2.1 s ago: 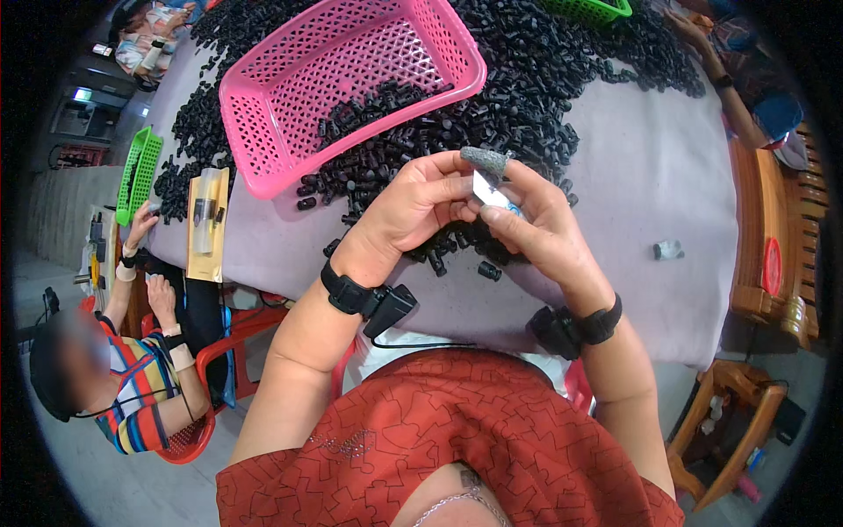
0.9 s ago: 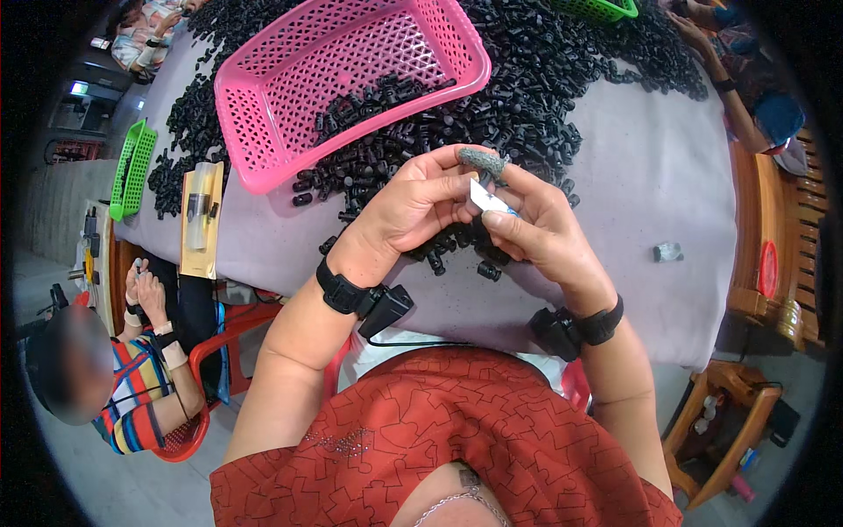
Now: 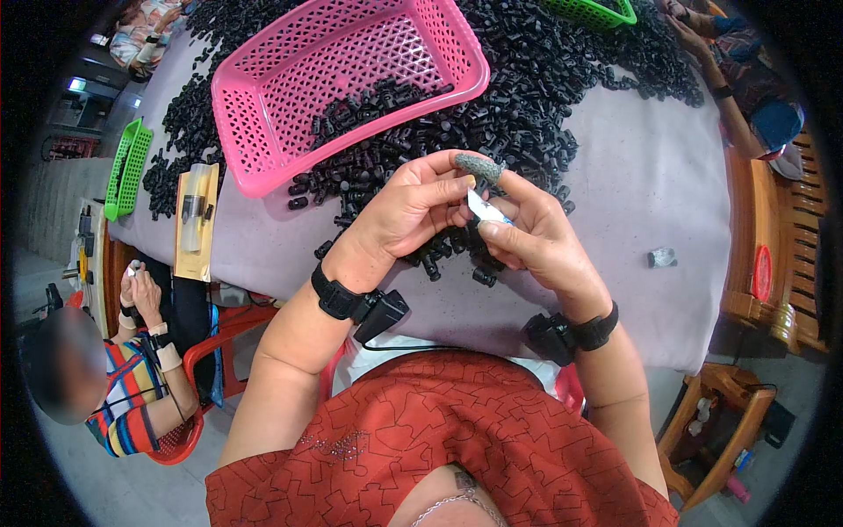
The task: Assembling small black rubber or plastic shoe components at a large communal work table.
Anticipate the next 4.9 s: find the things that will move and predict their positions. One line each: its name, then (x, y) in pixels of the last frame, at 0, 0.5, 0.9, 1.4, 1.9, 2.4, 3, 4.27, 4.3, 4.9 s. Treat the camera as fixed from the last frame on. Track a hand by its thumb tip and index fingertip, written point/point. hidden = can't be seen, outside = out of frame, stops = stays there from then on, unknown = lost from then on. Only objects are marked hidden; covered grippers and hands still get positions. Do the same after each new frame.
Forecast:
small trimming knife: (486, 211) (485, 210) (486, 211) (485, 209) (497, 196) (493, 201) (526, 183) (515, 185) (517, 184) (519, 174)
left hand: (465, 176)/(485, 158) (467, 176)/(483, 162) (470, 178)/(486, 161) (467, 178)/(486, 153) (470, 177)/(489, 156) (466, 176)/(493, 159) (430, 148)/(432, 126) (421, 186)/(428, 171) (423, 185)/(429, 171) (432, 165)/(440, 145)
right hand: (483, 221)/(470, 165) (482, 223)/(467, 168) (483, 223)/(468, 170) (482, 223)/(469, 170) (491, 212)/(476, 171) (489, 218)/(474, 176) (519, 182)/(505, 157) (508, 191)/(496, 158) (510, 189)/(497, 158) (516, 176)/(504, 163)

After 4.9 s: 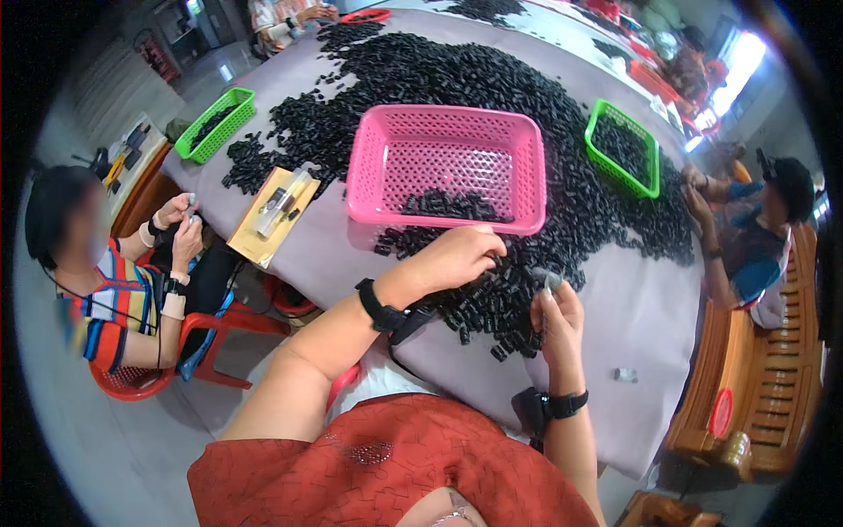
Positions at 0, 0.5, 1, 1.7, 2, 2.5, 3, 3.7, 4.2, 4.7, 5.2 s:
small trimming knife: (547, 289) (552, 288) (546, 283) (529, 306) (524, 304) (533, 296) (529, 301) (519, 314) stops
small black plastic part: hidden (518, 276) (519, 276) (510, 285) (507, 286) (508, 285) (491, 280) (500, 293) (498, 297) stops
left hand: (493, 264)/(503, 253) (512, 278)/(519, 271) (503, 270)/(520, 260) (504, 272)/(517, 265) (502, 275)/(514, 268) (503, 275)/(517, 269) (486, 272)/(498, 268) (496, 280)/(505, 272) (497, 286)/(505, 278) (498, 290)/(509, 280) (497, 294)/(510, 283)
right hand: (545, 289)/(539, 279) (550, 291)/(546, 265) (538, 290)/(535, 256) (523, 311)/(524, 270) (520, 309)/(517, 272) (531, 300)/(521, 278) (524, 305)/(519, 284) (513, 317)/(510, 288) (515, 318)/(509, 283) (516, 319)/(507, 289) (516, 320)/(506, 294)

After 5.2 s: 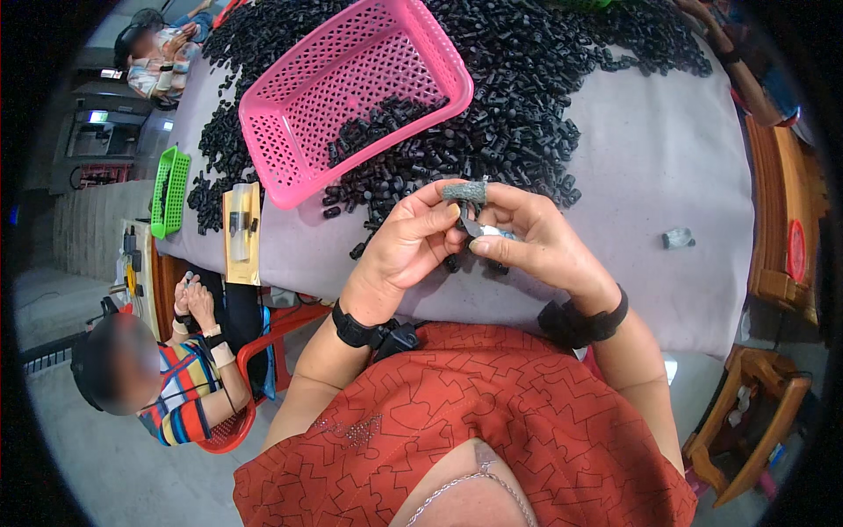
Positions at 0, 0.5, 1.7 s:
small trimming knife: (483, 231) (488, 221) (496, 196)
left hand: (451, 210)/(468, 184) (455, 209)/(474, 182) (438, 189)/(439, 174)
right hand: (479, 239)/(461, 205) (483, 235)/(463, 206) (488, 210)/(478, 186)

